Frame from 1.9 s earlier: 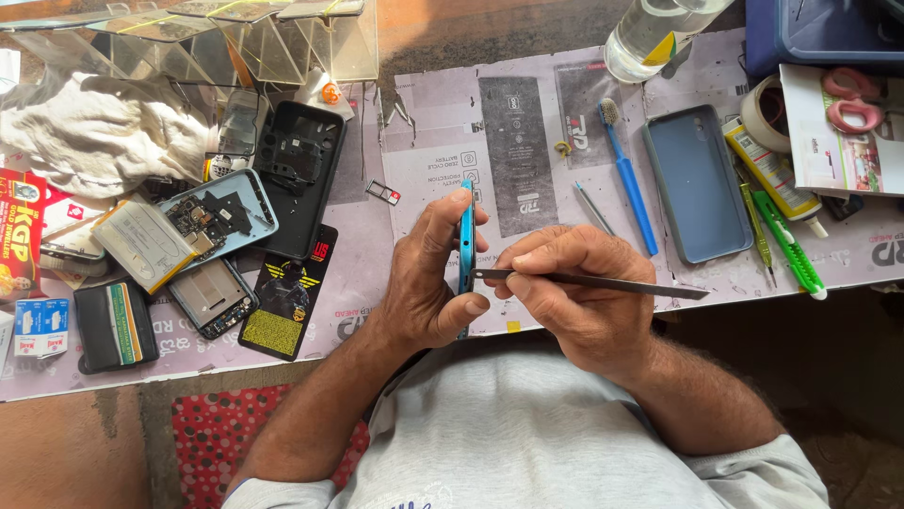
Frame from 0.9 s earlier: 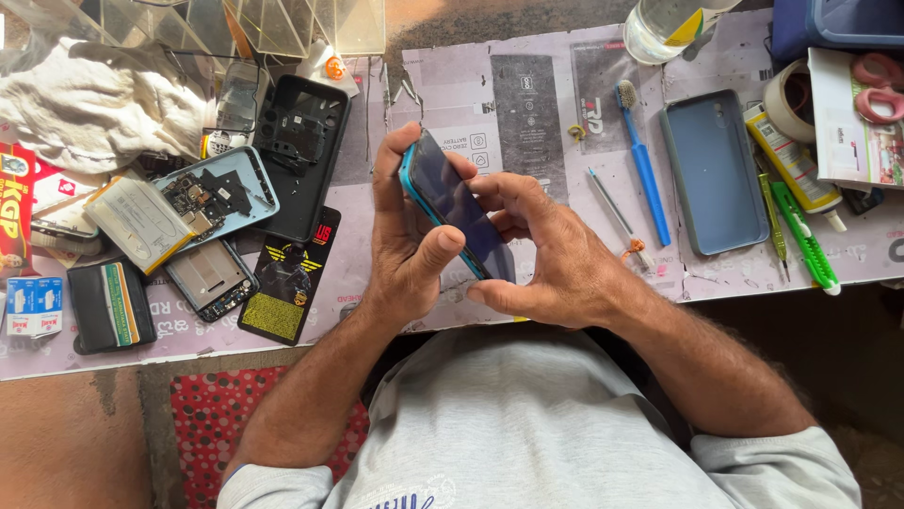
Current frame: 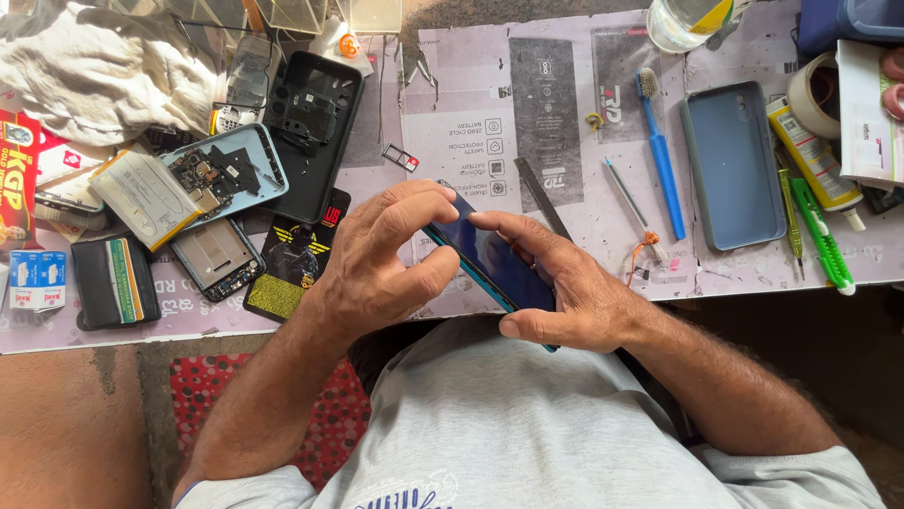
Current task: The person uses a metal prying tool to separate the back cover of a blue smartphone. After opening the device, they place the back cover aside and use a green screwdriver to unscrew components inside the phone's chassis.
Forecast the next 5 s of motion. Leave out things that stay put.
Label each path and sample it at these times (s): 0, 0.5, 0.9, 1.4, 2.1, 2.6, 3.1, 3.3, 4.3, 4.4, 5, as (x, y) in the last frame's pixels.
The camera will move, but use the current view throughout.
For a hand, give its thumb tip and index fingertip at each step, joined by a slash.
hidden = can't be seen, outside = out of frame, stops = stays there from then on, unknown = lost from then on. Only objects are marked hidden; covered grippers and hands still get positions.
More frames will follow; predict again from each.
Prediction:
teal blue smartphone: (494, 263) (490, 287) (497, 296) (503, 297) (512, 263) (516, 288) (503, 273) (499, 273) (496, 264) stops
left hand: (456, 262)/(445, 257) (461, 262)/(449, 259) (462, 271)/(449, 265) (463, 259)/(450, 265) (463, 216)/(449, 230) (490, 252)/(468, 252) (481, 262)/(459, 251) (477, 258)/(460, 246) (465, 261)/(447, 240) (465, 264)/(448, 239) (452, 251)/(450, 249)
right hand: (509, 328)/(482, 222) (492, 319)/(476, 212) (501, 320)/(471, 235) (489, 303)/(463, 250) (499, 240)/(449, 214) (509, 280)/(465, 236) (508, 297)/(471, 236) (508, 302)/(472, 237) (505, 301)/(472, 230) (504, 299)/(472, 231) (503, 298)/(481, 218)

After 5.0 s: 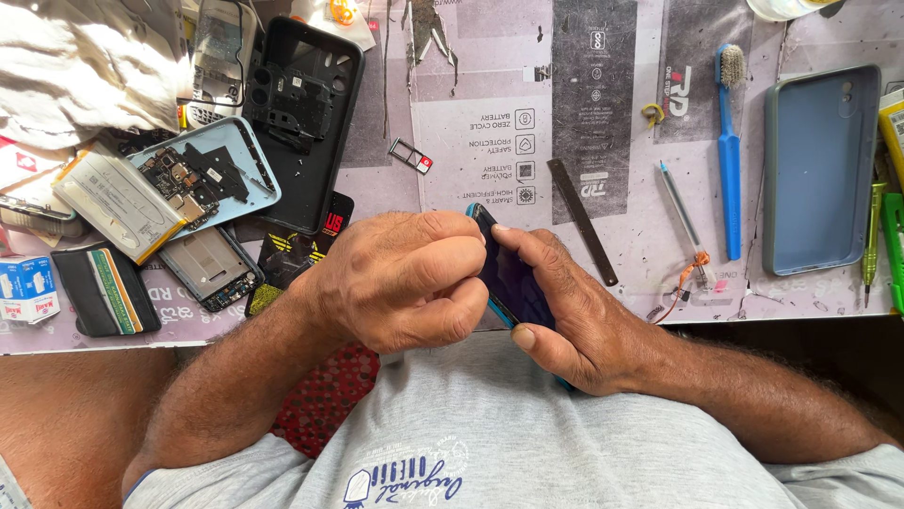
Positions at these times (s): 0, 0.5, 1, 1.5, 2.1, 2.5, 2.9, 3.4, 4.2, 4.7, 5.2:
teal blue smartphone: (514, 293) (515, 293) (516, 298) (516, 303) (515, 304) (516, 301) (510, 280) (507, 272) (569, 316) (563, 353) (550, 350)
left hand: (467, 286)/(465, 294) (475, 296)/(464, 280) (495, 277)/(459, 278) (498, 287)/(457, 272) (503, 300)/(461, 269) (505, 293)/(468, 264) (502, 325)/(436, 246) (494, 320)/(495, 197) (543, 307)/(538, 254) (554, 358)/(562, 338) (537, 368)/(549, 354)
right hand: (521, 334)/(501, 232) (522, 334)/(496, 235) (526, 336)/(499, 236) (525, 335)/(493, 242) (524, 335)/(493, 239) (525, 334)/(494, 238) (515, 327)/(499, 218) (516, 338)/(513, 224) (639, 279)/(510, 275) (584, 390)/(576, 297) (563, 378)/(570, 314)

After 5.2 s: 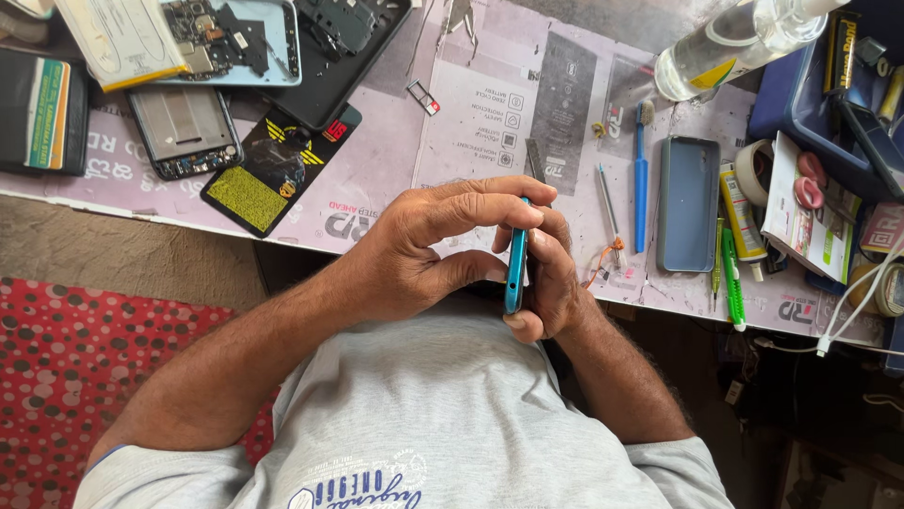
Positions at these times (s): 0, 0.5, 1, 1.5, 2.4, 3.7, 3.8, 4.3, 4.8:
teal blue smartphone: (517, 263) (512, 273) (504, 273) (499, 265) (467, 200) (449, 206) (450, 204) (473, 180) (462, 190)
left hand: (507, 273)/(539, 223) (502, 283)/(535, 234) (483, 347)/(529, 212) (491, 330)/(521, 205) (453, 222)/(462, 88) (394, 213)/(474, 89) (396, 206)/(477, 84) (459, 194)/(437, 80) (469, 188)/(430, 66)
right hand: (509, 324)/(536, 236) (503, 331)/(529, 245) (500, 338)/(521, 247) (491, 326)/(520, 247) (540, 229)/(502, 152) (540, 232)/(423, 238) (532, 232)/(423, 239) (531, 240)/(450, 204) (510, 258)/(465, 193)

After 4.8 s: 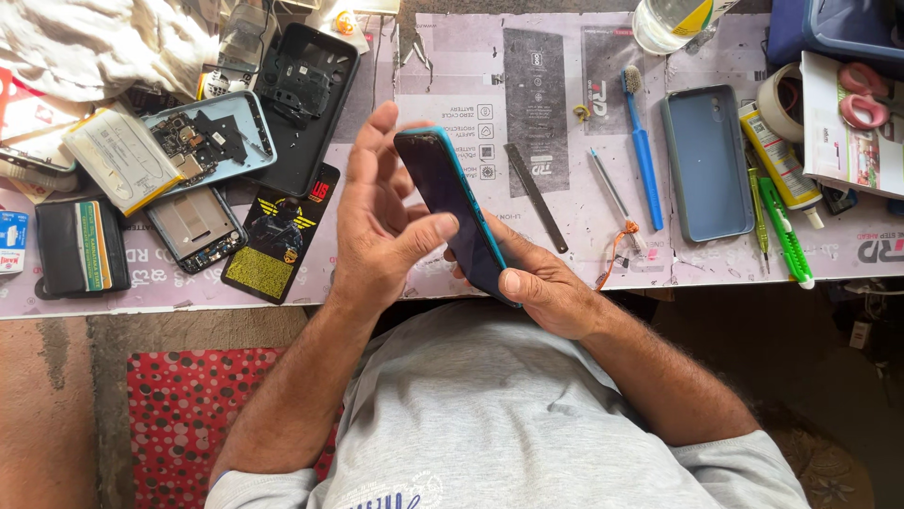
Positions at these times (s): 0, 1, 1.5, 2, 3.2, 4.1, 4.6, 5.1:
teal blue smartphone: (456, 215) (508, 202) (500, 210) (476, 241) (474, 254) (474, 265) (475, 267) (477, 281)
left hand: (450, 221)/(391, 111) (439, 280)/(441, 223) (504, 259)/(521, 148) (477, 292)/(498, 213) (460, 283)/(426, 202) (451, 287)/(426, 227) (454, 276)/(425, 228) (457, 276)/(430, 239)
right hand: (511, 277)/(466, 213) (545, 200)/(563, 113) (488, 273)/(511, 136) (459, 308)/(473, 165) (492, 319)/(461, 209) (485, 328)/(457, 216) (487, 323)/(458, 216) (486, 332)/(456, 229)

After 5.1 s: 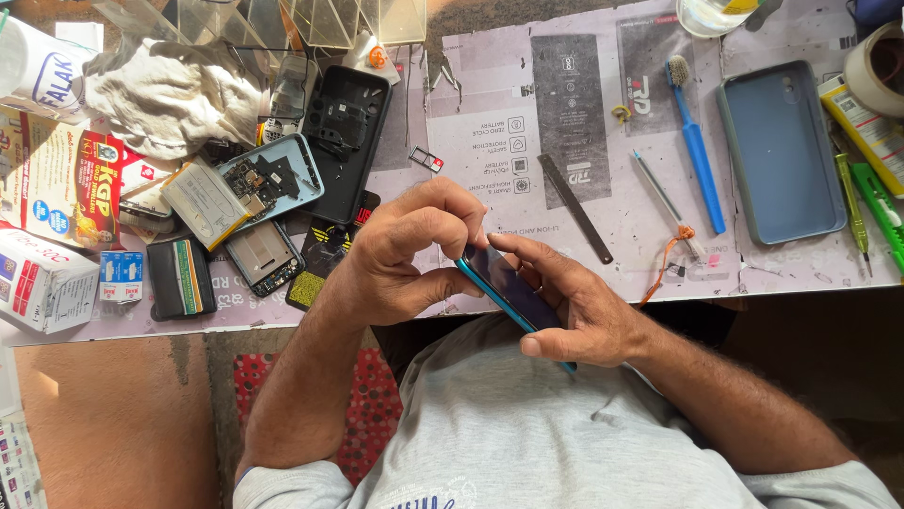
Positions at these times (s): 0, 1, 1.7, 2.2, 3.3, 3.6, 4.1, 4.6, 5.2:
teal blue smartphone: (513, 297) (513, 337) (512, 350) (515, 353) (515, 351) (512, 347) (508, 343) (496, 311) (481, 271)
left hand: (488, 295)/(458, 261) (473, 320)/(468, 292) (503, 357)/(459, 311) (506, 359)/(461, 312) (502, 354)/(457, 321) (498, 351)/(454, 315) (500, 342)/(453, 307) (486, 294)/(458, 274) (501, 290)/(488, 282)
right hand: (525, 347)/(497, 242) (518, 389)/(494, 282) (523, 415)/(488, 291) (522, 409)/(486, 297) (518, 407)/(479, 294) (518, 402)/(477, 294) (520, 394)/(481, 289) (512, 358)/(471, 255) (504, 251)/(467, 222)

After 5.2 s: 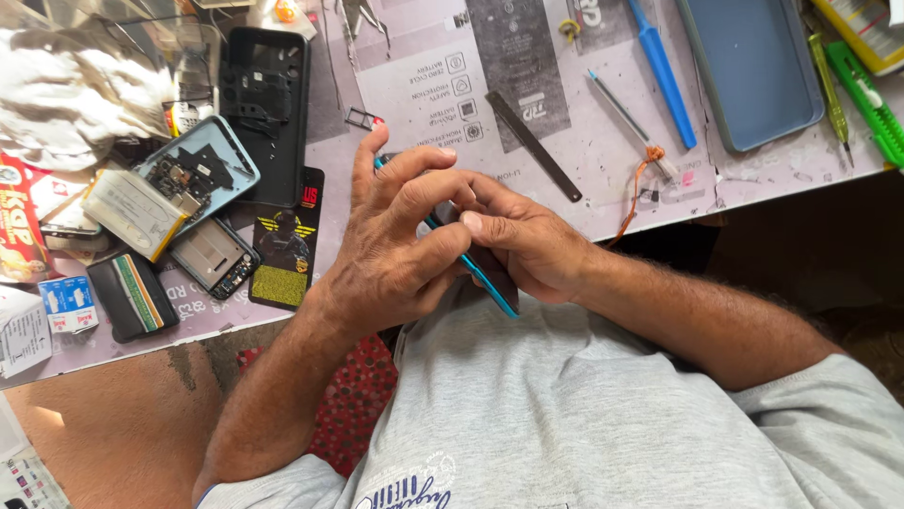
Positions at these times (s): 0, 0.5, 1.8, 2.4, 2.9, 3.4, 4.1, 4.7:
teal blue smartphone: (452, 235) (458, 230) (456, 222) (468, 218) (458, 235) (458, 233) (436, 237) (432, 209)
left hand: (476, 251)/(460, 246) (483, 260)/(467, 267) (478, 298)/(494, 283) (493, 308)/(499, 307) (460, 243)/(422, 131) (455, 235)/(426, 121) (474, 268)/(433, 165) (409, 162)/(421, 115)
right hand: (471, 209)/(430, 184) (483, 231)/(422, 183) (472, 212)/(442, 178) (486, 241)/(451, 165) (489, 288)/(450, 159) (487, 280)/(449, 141) (464, 167)/(428, 178) (439, 246)/(402, 93)

